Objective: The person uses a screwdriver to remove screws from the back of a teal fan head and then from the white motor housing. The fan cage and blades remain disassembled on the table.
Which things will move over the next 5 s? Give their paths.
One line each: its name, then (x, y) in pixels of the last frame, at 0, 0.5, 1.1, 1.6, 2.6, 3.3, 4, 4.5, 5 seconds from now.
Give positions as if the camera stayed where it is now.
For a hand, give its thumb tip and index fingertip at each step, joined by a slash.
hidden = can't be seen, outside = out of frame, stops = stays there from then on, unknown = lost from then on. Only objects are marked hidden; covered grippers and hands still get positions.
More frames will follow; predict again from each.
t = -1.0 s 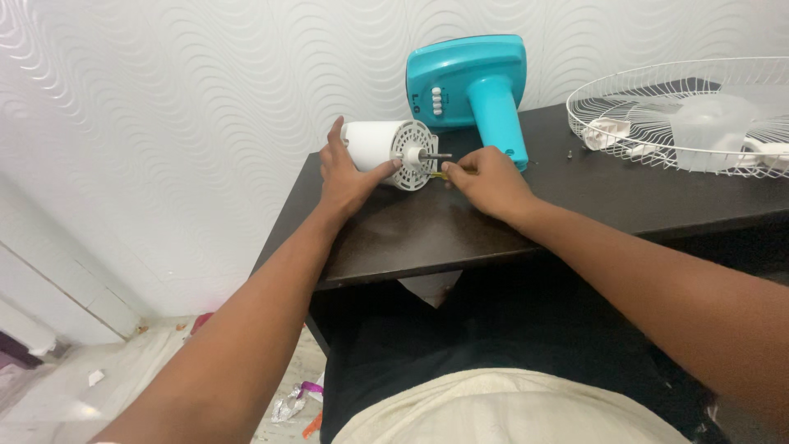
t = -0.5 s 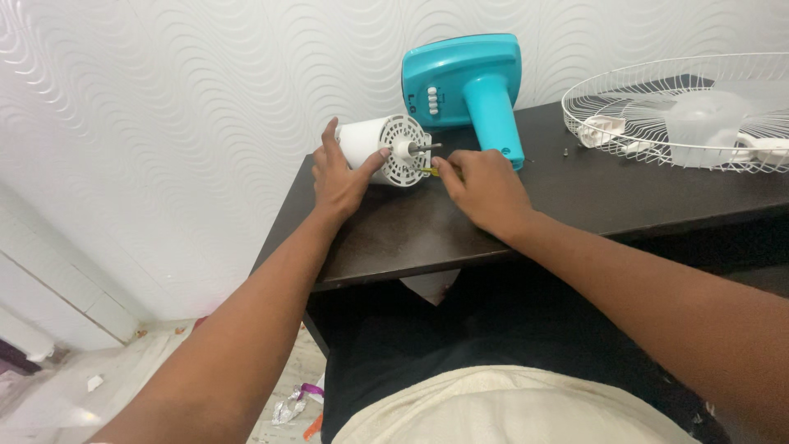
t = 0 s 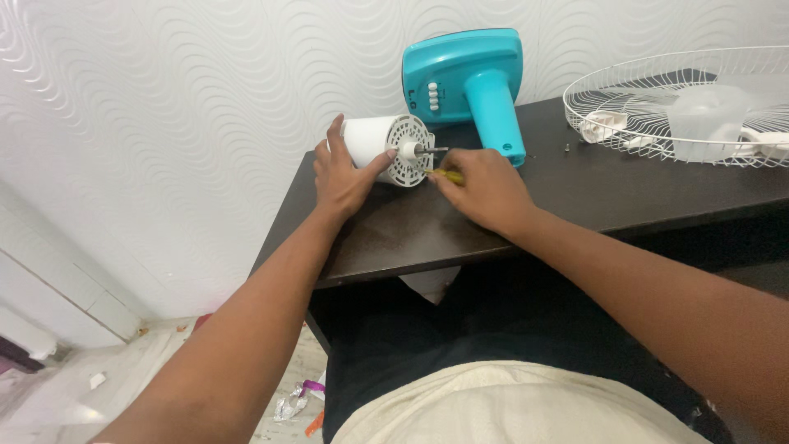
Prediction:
yellow-handled screwdriver: (444, 175) (437, 176) (447, 174) (445, 175) (407, 179) (402, 176) (403, 172) (403, 173) (407, 178)
right hand: (429, 176)/(446, 174) (427, 182)/(429, 170) (434, 173)/(444, 174) (439, 181)/(441, 168) (423, 175)/(424, 175) (415, 175)/(416, 167) (422, 168)/(416, 164) (423, 168)/(418, 165) (417, 179)/(426, 177)

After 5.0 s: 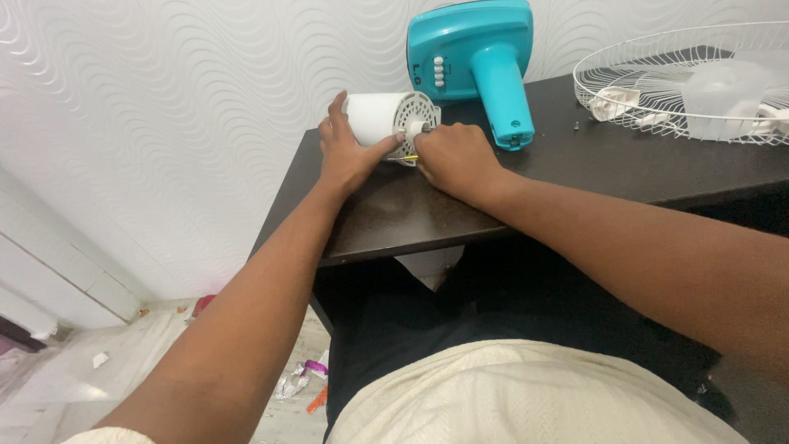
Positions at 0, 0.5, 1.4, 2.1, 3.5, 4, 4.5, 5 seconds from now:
yellow-handled screwdriver: (413, 158) (410, 158) (469, 150) (581, 68) (553, 73) (442, 125) (435, 123) (455, 123)
small metal screw: hidden hidden hidden (576, 96) (577, 125) stops
left hand: (400, 141)/(336, 93) (401, 141)/(337, 93) (400, 138)/(336, 92) (404, 136)/(336, 90) (397, 141)/(338, 90) (381, 125)/(350, 97) (388, 89)/(375, 97) (403, 90)/(395, 101)
right hand: (422, 158)/(432, 156) (425, 159)/(427, 151) (474, 171)/(478, 152) (581, 97)/(582, 88) (553, 88)/(552, 66) (446, 122)/(446, 122) stops

